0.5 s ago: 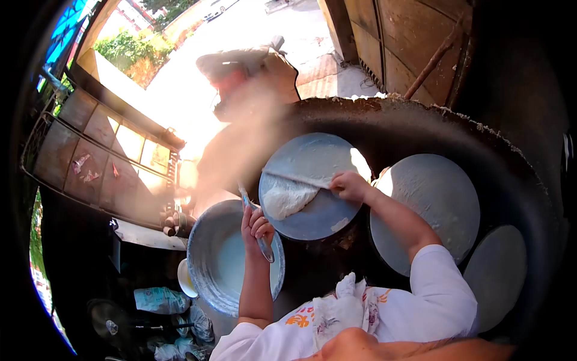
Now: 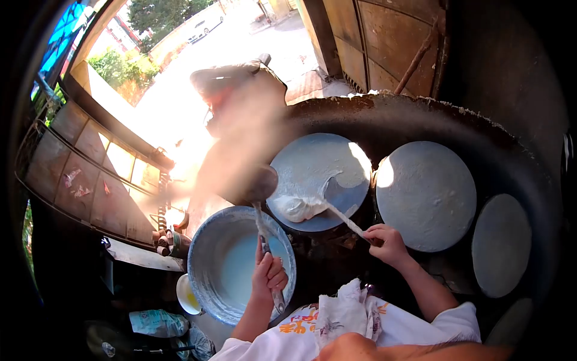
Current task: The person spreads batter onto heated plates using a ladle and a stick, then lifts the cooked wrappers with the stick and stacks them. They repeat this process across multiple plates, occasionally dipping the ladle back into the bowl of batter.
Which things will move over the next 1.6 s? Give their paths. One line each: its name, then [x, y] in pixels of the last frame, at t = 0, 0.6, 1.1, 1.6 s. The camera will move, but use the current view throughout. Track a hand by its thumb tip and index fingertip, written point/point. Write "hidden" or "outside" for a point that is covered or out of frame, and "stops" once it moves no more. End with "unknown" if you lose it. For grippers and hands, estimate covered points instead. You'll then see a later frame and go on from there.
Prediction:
metal ladle: [261, 226] [194, 270] [215, 260] [302, 217]
flat wooden spreading stick: [347, 221] [300, 244] [329, 237] [350, 219]
left hand: [267, 254]/[261, 235] [196, 275]/[189, 254] [221, 270]/[212, 247] [306, 231]/[298, 206]
right hand: [358, 243]/[353, 236] [296, 249]/[302, 242] [331, 251]/[333, 241] [362, 240]/[363, 230]

